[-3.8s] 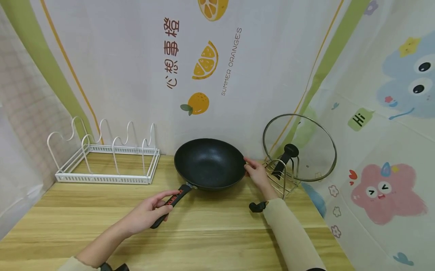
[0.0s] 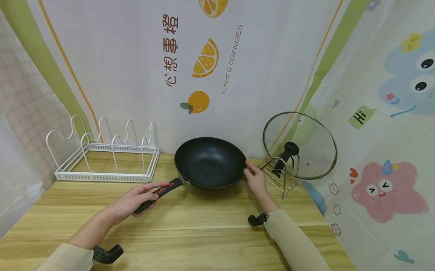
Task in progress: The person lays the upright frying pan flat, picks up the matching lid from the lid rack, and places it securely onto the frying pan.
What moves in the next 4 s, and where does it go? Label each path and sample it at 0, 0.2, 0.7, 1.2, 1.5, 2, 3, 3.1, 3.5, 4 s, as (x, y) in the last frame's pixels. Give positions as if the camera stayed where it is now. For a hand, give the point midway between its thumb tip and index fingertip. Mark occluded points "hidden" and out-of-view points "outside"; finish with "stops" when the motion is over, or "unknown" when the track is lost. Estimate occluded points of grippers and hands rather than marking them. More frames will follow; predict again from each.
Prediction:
left hand: (160, 191) (160, 190) (159, 189) (158, 188) (156, 187) (153, 187) (149, 183) (149, 183) (148, 183) (145, 183)
right hand: (243, 165) (243, 166) (242, 166) (242, 167) (242, 168) (241, 169) (238, 171) stops

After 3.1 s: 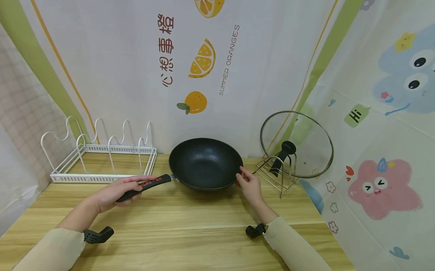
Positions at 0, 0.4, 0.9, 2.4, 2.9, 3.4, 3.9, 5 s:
right hand: (235, 171) (234, 171) (233, 172) (261, 155) (285, 153) (285, 158) (278, 153) (276, 151)

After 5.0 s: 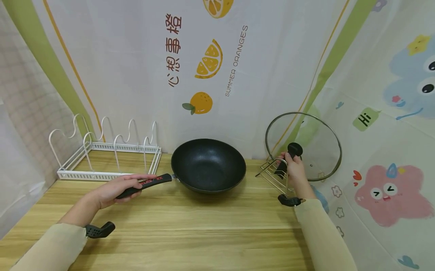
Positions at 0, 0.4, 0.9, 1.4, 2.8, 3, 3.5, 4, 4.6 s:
glass lid with black handle: (304, 146) (304, 145) (306, 141) (312, 135) (295, 123) (287, 124) (269, 129) (252, 133) (237, 140)
right hand: (281, 153) (283, 152) (284, 149) (290, 144) (277, 133) (270, 135) (257, 138) (244, 141) (232, 145)

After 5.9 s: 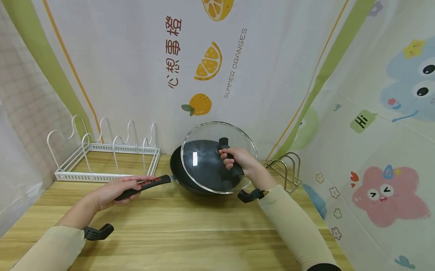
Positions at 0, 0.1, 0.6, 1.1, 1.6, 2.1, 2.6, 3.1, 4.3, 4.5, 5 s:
glass lid with black handle: (220, 157) (219, 158) (216, 162) (211, 163) (207, 164) stops
left hand: (145, 184) (146, 184) (145, 184) (146, 184) (146, 184) (145, 184) (145, 184) (146, 184) (145, 184) (145, 184) (134, 178)
right hand: (218, 151) (217, 151) (213, 152) (208, 152) (205, 153) (204, 153) (204, 154) (204, 154) (204, 154) (205, 155) (216, 158)

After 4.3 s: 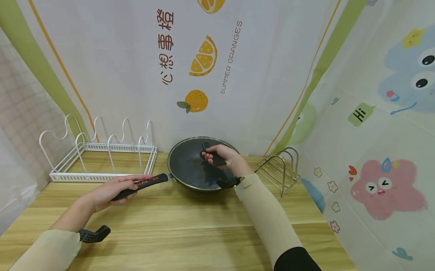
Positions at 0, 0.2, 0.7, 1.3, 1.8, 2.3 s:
left hand: (141, 183) (141, 183) (131, 177) (137, 175) (140, 175) unknown
right hand: (201, 152) (202, 152) (213, 156) (226, 170) (231, 176) unknown

